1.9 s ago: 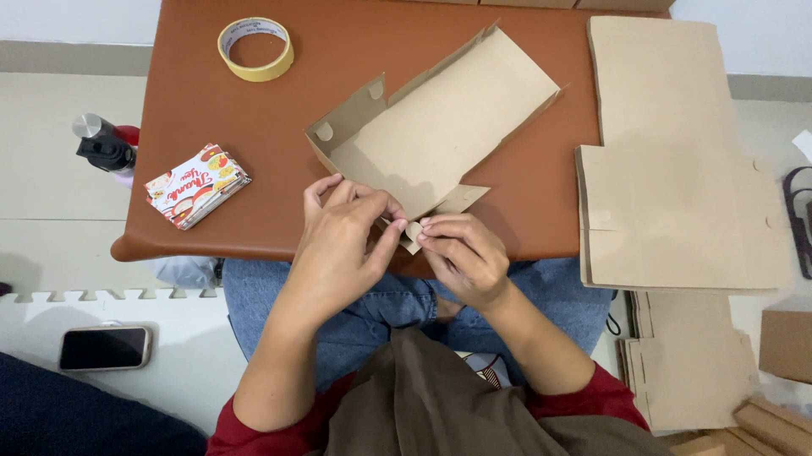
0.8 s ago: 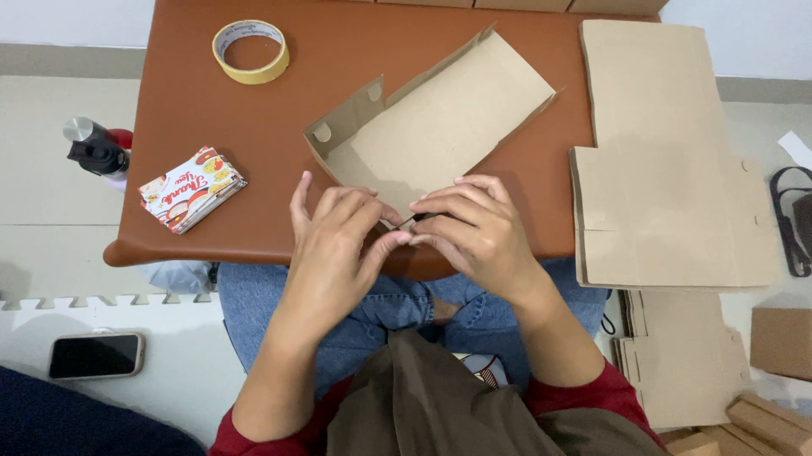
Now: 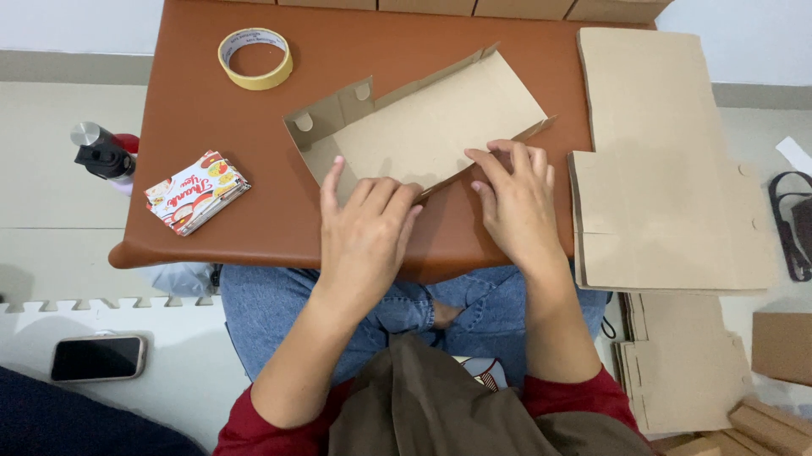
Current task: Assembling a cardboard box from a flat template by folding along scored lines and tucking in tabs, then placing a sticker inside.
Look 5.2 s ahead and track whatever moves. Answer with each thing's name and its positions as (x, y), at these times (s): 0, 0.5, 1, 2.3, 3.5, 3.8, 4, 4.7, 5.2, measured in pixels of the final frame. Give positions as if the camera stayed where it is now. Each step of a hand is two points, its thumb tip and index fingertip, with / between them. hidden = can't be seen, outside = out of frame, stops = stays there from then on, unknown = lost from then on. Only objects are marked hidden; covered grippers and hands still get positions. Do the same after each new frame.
brown cardboard box with hinged lid: (416, 134) (418, 143) (409, 145) (418, 151) (426, 129) (433, 137) (438, 143) (423, 151) (426, 151)
left hand: (414, 206)/(415, 194) (402, 213)/(403, 214) (410, 207)/(407, 218) (414, 214)/(410, 225) (348, 229)/(359, 222) (431, 263)/(440, 248) (422, 249)/(451, 241) (431, 212)/(433, 212) (443, 210)/(440, 209)
right hand: (480, 185)/(468, 155) (469, 183)/(469, 186) (430, 194)/(422, 193) (426, 203)/(420, 208) (492, 152)/(477, 137) (439, 270)/(430, 226) (459, 256)/(449, 240) (470, 218)/(464, 214) (458, 234)/(457, 243)

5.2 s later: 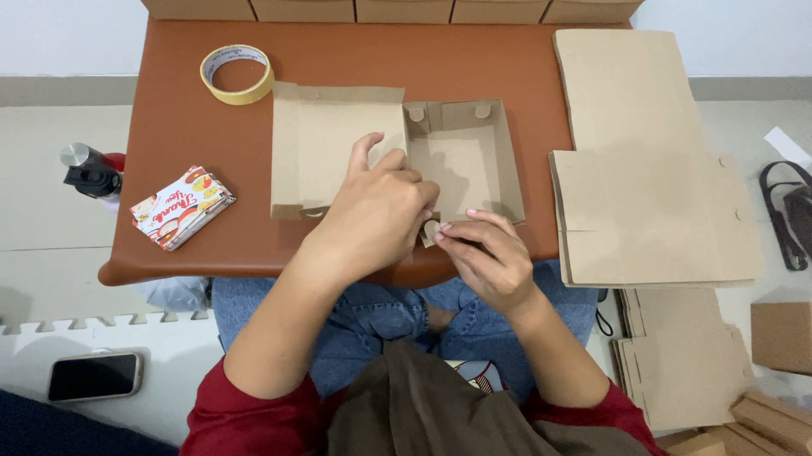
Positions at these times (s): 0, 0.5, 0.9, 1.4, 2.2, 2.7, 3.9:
left hand: (424, 215)/(422, 215) (427, 210)/(423, 212) (429, 211)/(423, 210) (437, 194)/(426, 202) (417, 219)/(417, 206) (347, 244)/(329, 197) (356, 220)/(347, 224)
right hand: (439, 238)/(439, 247) (438, 230)/(438, 237) (440, 231)/(437, 237) (436, 225)/(434, 230) (438, 215)/(437, 220) (448, 211)/(431, 214) (370, 234)/(382, 234)

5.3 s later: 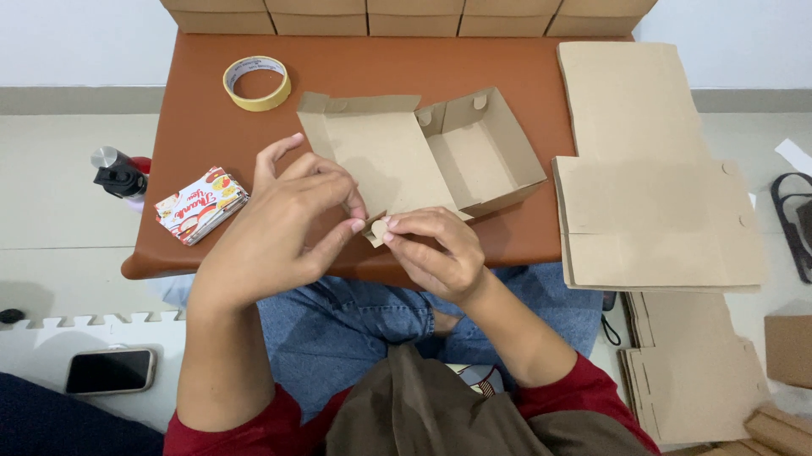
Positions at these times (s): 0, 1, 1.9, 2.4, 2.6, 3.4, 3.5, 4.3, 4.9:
brown cardboard box with hinged lid: (425, 158) (422, 156) (437, 183) (474, 174) (485, 172) (472, 158) stops
left hand: (354, 221)/(355, 227) (366, 225)/(367, 229) (304, 222)/(350, 180) (500, 236)/(494, 237) (532, 230)/(526, 233) (509, 226)/(511, 230) (511, 231)/(504, 235) (508, 244)/(504, 248) (504, 244)/(500, 231)
right hand: (384, 234)/(389, 239) (392, 231)/(390, 233) (514, 222)/(512, 249) (677, 164)/(644, 138) (566, 260)/(576, 234) (539, 230)/(522, 209) (532, 233)/(517, 214) (528, 256)/(506, 236) (514, 247)/(510, 223)

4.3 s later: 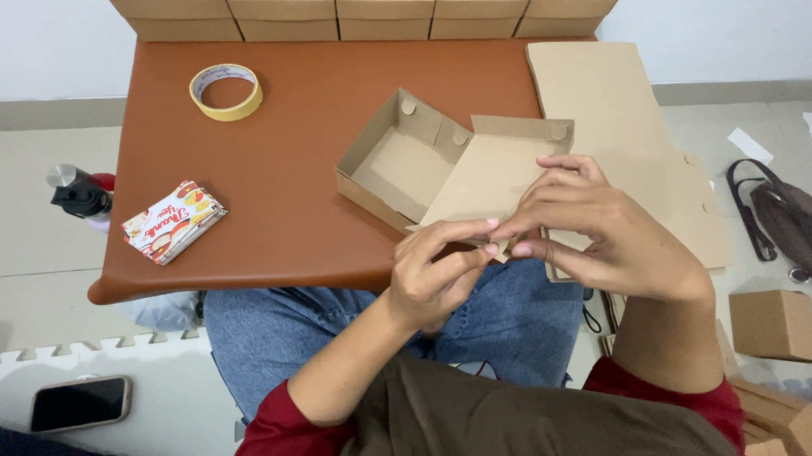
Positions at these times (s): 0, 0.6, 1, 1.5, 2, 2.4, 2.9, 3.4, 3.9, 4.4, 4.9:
brown cardboard box with hinged lid: (454, 171) (455, 170) (442, 162) (438, 150) (402, 136) (406, 136) stops
Thank You sticker: (173, 222) (173, 222) (173, 222) (173, 222) (173, 222) (173, 222) (173, 222) (164, 223) (163, 225) (149, 220) (365, 172)
left hand: (493, 249)/(489, 254) (489, 249)/(484, 237) (499, 238)/(486, 223) (387, 261)/(379, 241) (437, 235)/(442, 227) (389, 228)/(391, 221) (359, 244)/(360, 221) (151, 247)/(96, 220) (163, 247)/(119, 232) (144, 194)/(134, 187) (338, 176)/(326, 135)
right hand: (513, 260)/(491, 242) (499, 252)/(494, 229) (526, 213)/(516, 226) (572, 125)/(552, 132) (451, 239)/(452, 220) (461, 226)/(464, 223) (423, 237)/(434, 206) (199, 208)/(181, 178) (195, 210)/(182, 191) (143, 182)/(153, 150) (381, 178)/(379, 150)

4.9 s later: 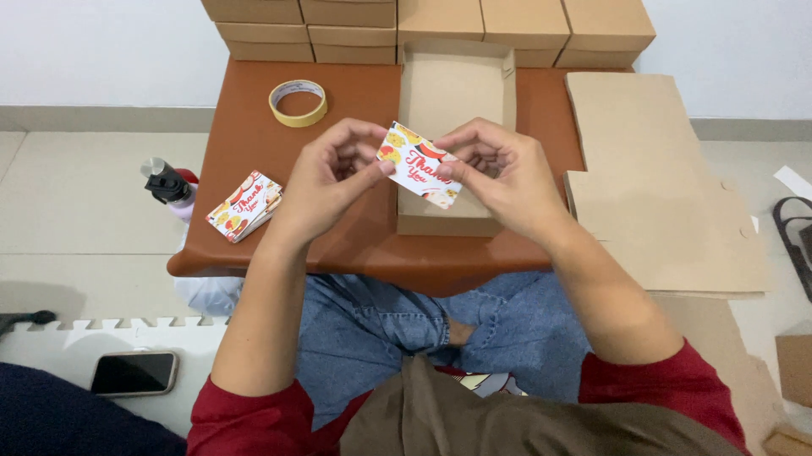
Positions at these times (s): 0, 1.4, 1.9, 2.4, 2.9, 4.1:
brown cardboard box with hinged lid: (454, 139) (454, 139) (457, 143) (455, 177) (457, 181) (454, 184)
Thank You sticker: (421, 165) (444, 191) (444, 191) (444, 191) hidden hidden
left hand: (397, 167)/(390, 132) (415, 108)/(399, 102) (394, 125)/(400, 131) (393, 151)/(397, 135) (382, 215)/(393, 163) (399, 221)/(407, 193)
right hand: (434, 170)/(434, 146) (520, 98)/(531, 96) (514, 131)/(509, 123) (515, 167)/(508, 137) (529, 212)/(529, 155) (502, 226)/(502, 190)

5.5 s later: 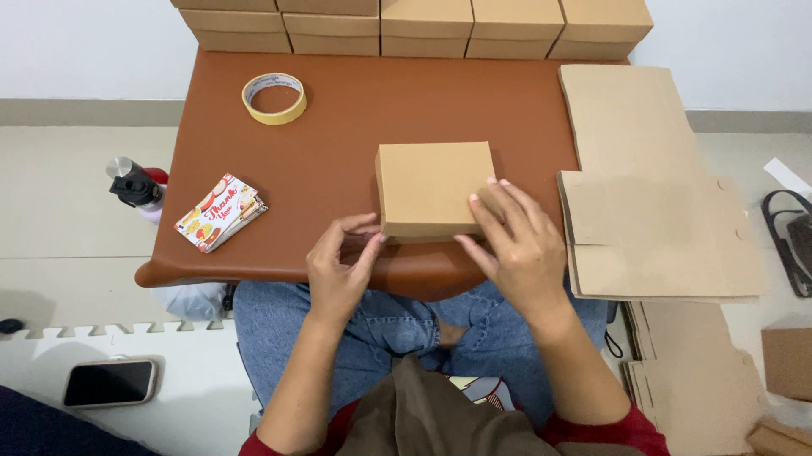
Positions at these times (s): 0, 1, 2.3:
brown cardboard box with hinged lid: (436, 190) (435, 188) (454, 116)
left hand: (384, 236)/(375, 216) (385, 233)/(382, 234) (397, 158)/(401, 132)
right hand: (460, 233)/(472, 203) (408, 232)/(409, 208) (503, 169)/(496, 150)

